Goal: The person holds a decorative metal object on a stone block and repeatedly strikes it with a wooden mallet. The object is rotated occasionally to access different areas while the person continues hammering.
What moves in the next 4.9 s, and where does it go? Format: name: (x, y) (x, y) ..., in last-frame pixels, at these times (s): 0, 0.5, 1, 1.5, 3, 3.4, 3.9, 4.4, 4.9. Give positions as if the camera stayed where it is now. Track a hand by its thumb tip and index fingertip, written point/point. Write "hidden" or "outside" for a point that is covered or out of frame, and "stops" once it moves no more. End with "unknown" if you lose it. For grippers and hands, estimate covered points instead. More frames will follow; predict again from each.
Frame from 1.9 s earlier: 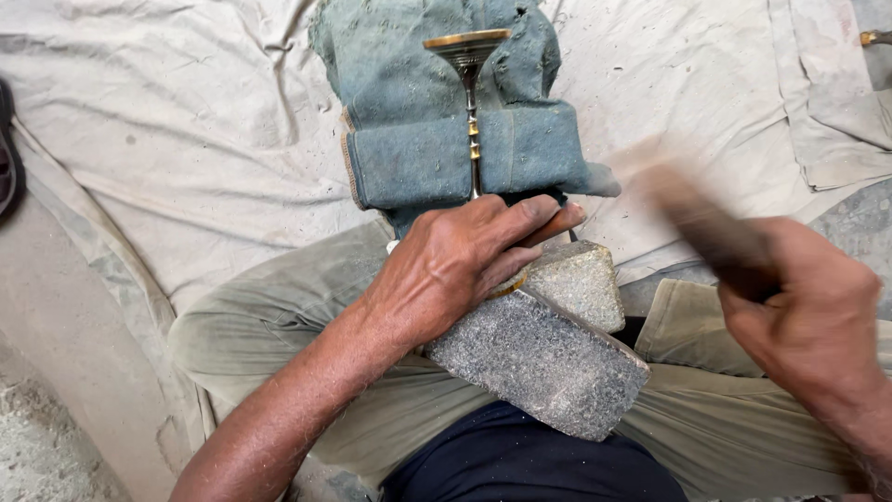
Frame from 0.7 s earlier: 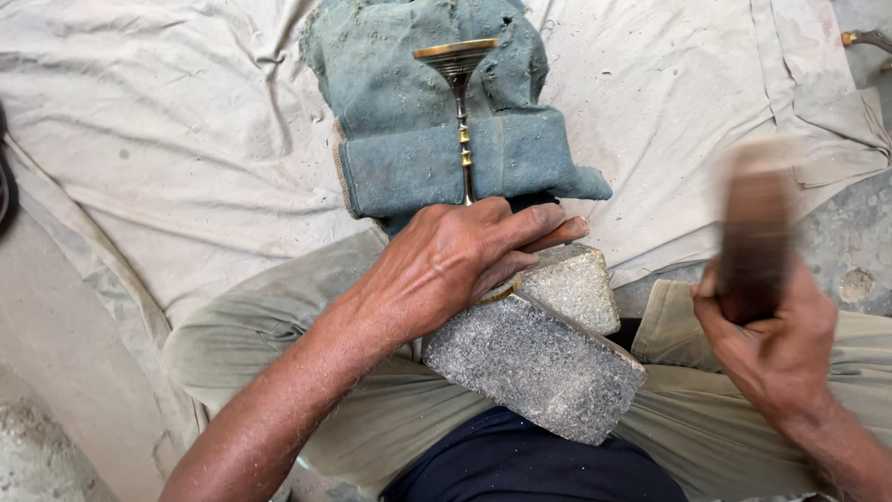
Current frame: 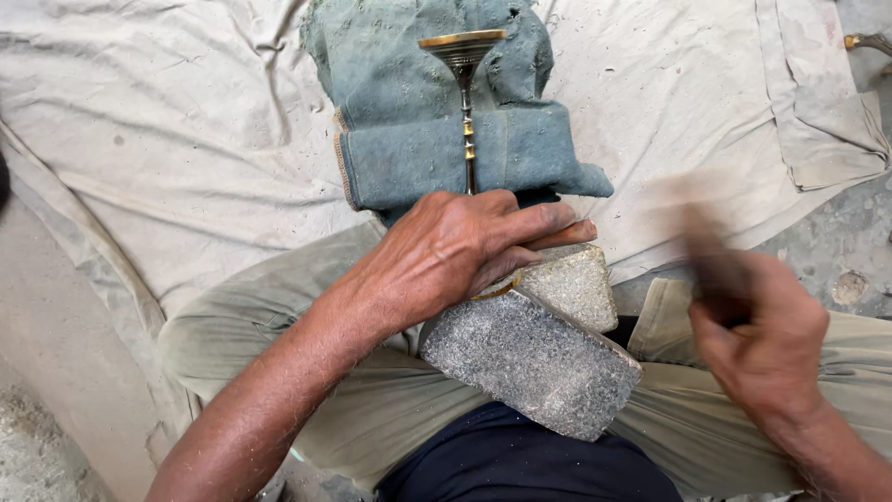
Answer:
wooden mallet stick: (707, 254) (710, 176) (679, 184) (671, 204) (778, 233) (732, 235) (677, 241) (803, 243) (809, 264)
small brown-handled chisel: (563, 236) (515, 199) (536, 203) (541, 209) (558, 222) (561, 222) stops
left hand: (534, 256)/(563, 211) (521, 234)/(519, 181) (529, 238)/(531, 182) (531, 244)/(544, 187) (543, 253)/(564, 198) (546, 257)/(576, 204) (546, 257)/(577, 202) (545, 255)/(575, 204) (543, 251)/(572, 201)
right hand: (683, 289)/(703, 269) (681, 248)/(696, 225) (707, 243)/(717, 220) (696, 256)/(709, 233) (683, 281)/(703, 257) (689, 277)/(705, 262) (680, 290)/(699, 269) (683, 285)/(708, 262) (681, 283)/(712, 266)

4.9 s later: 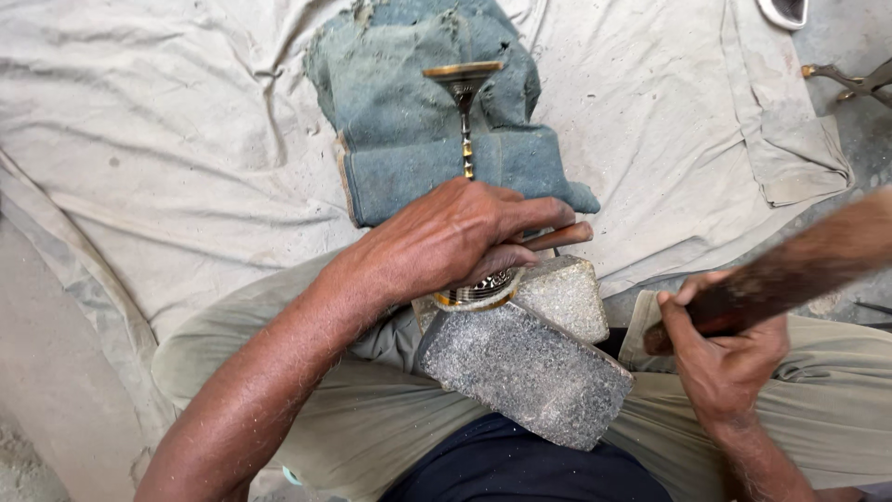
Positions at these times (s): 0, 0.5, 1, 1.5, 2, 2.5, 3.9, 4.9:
wooden mallet stick: (783, 275) (676, 268) (760, 264) (705, 225) (737, 206) (766, 185) (637, 230) (653, 176)
engraved brass goblet: (468, 174) (465, 173) (453, 169) (450, 163) (450, 171) (452, 175) (457, 181) (462, 189)
small brown-handled chisel: (556, 238) (559, 238) (531, 204) (538, 215) (522, 206) (526, 210) (523, 232) (435, 261)
left hand: (535, 266)/(561, 218) (548, 256)/(583, 204) (521, 242)/(515, 207) (522, 251)/(527, 209) (510, 243)/(508, 203) (516, 253)/(522, 201) (522, 268)/(522, 219) (451, 284)/(447, 241)
right hand: (666, 295)/(695, 278) (643, 314)/(661, 295) (664, 326)/(680, 271) (665, 295)/(674, 253) (673, 280)/(684, 247) (683, 262)/(694, 232) (706, 279)/(700, 236) (633, 270)/(639, 235)

